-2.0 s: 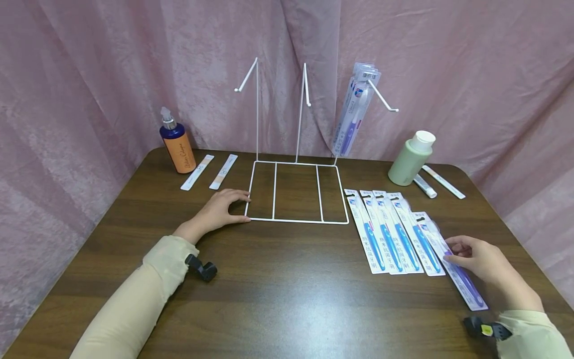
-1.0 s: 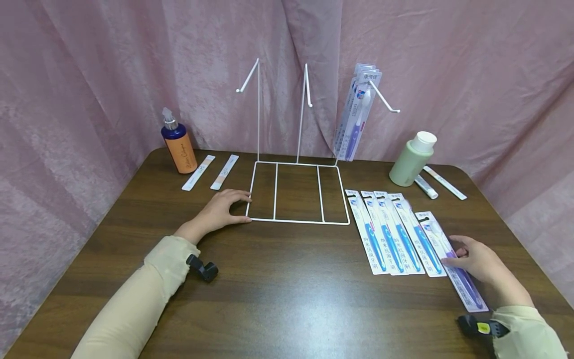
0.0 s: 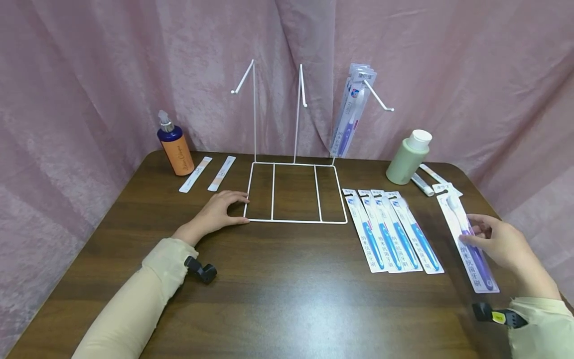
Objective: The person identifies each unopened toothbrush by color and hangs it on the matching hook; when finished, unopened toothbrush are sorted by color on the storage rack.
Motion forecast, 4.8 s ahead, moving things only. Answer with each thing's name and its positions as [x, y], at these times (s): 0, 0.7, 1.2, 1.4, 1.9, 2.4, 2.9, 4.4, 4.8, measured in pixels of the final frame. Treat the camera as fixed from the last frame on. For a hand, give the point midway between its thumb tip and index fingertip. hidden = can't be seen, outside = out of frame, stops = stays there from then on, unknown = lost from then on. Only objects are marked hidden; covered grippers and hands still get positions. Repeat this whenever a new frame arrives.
packaged purple toothbrush: [465, 237] [450, 200] [426, 169] [417, 160] [405, 156] [399, 156] [387, 158] [361, 130] [358, 126]
right hand: [458, 227] [445, 192] [429, 165] [419, 157] [405, 154] [401, 155] [390, 157] [360, 131] [359, 126]

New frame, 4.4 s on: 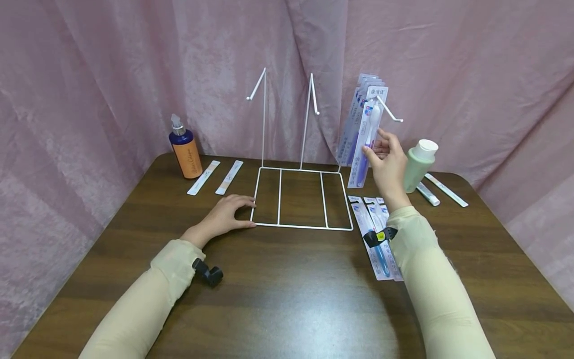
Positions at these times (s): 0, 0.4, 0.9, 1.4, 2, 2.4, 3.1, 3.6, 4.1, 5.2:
right hand: [367, 138] [365, 134] [364, 134] [377, 134] [400, 143] [413, 160] [428, 200] [424, 228] [414, 236] [419, 236]

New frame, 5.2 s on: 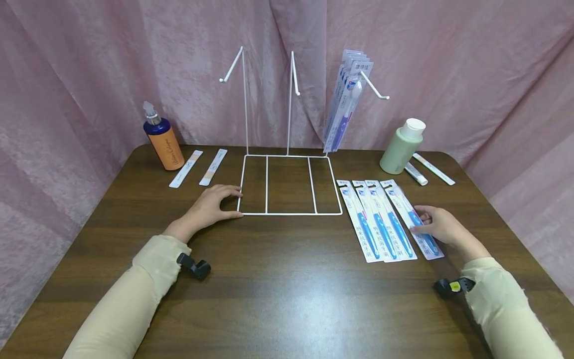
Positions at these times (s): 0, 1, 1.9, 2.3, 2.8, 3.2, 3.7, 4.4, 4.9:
packaged blue toothbrush: [412, 219] [427, 200] [422, 138] [391, 127] [343, 131] [322, 132] [308, 137] [301, 121] [299, 111]
right hand: [408, 219] [424, 201] [422, 151] [390, 146] [349, 149] [330, 147] [315, 151] [305, 134] [300, 124]

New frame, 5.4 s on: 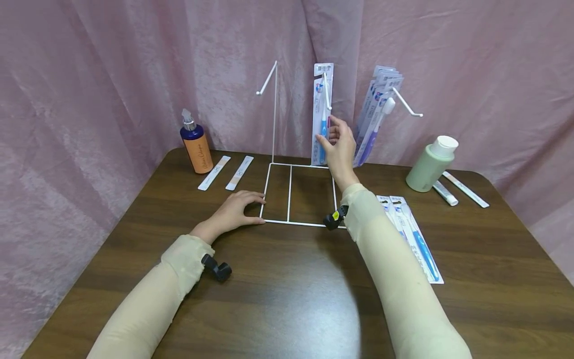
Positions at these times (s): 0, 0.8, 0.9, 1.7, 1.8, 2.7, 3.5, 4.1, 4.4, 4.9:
right hand: [321, 126] [331, 131] [334, 132] [352, 148] [358, 153] [403, 196] [412, 227] [408, 231] [411, 231] [414, 232]

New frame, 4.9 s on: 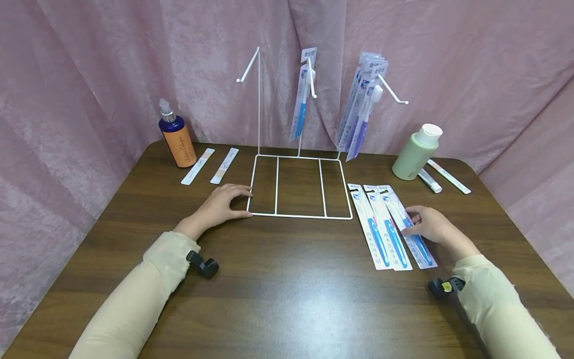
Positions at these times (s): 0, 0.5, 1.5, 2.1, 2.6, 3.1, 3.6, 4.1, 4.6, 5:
packaged blue toothbrush: [407, 226] [413, 227] [431, 179] [425, 148] [374, 147] [333, 143] [318, 142] [309, 132] [305, 120] [304, 113]
right hand: [401, 221] [406, 221] [430, 178] [423, 156] [375, 154] [337, 150] [321, 148] [310, 137] [306, 126] [305, 118]

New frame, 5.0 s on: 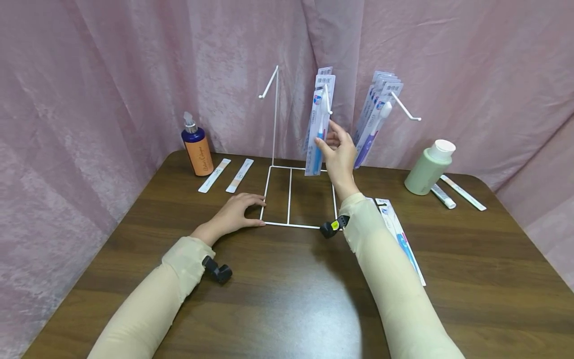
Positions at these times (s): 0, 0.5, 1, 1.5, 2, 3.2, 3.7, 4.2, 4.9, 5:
packaged blue toothbrush: [319, 126] [318, 119] [318, 113] stops
right hand: [319, 130] [316, 124] [317, 124] [322, 132] [334, 150] [389, 211] [393, 223] stops

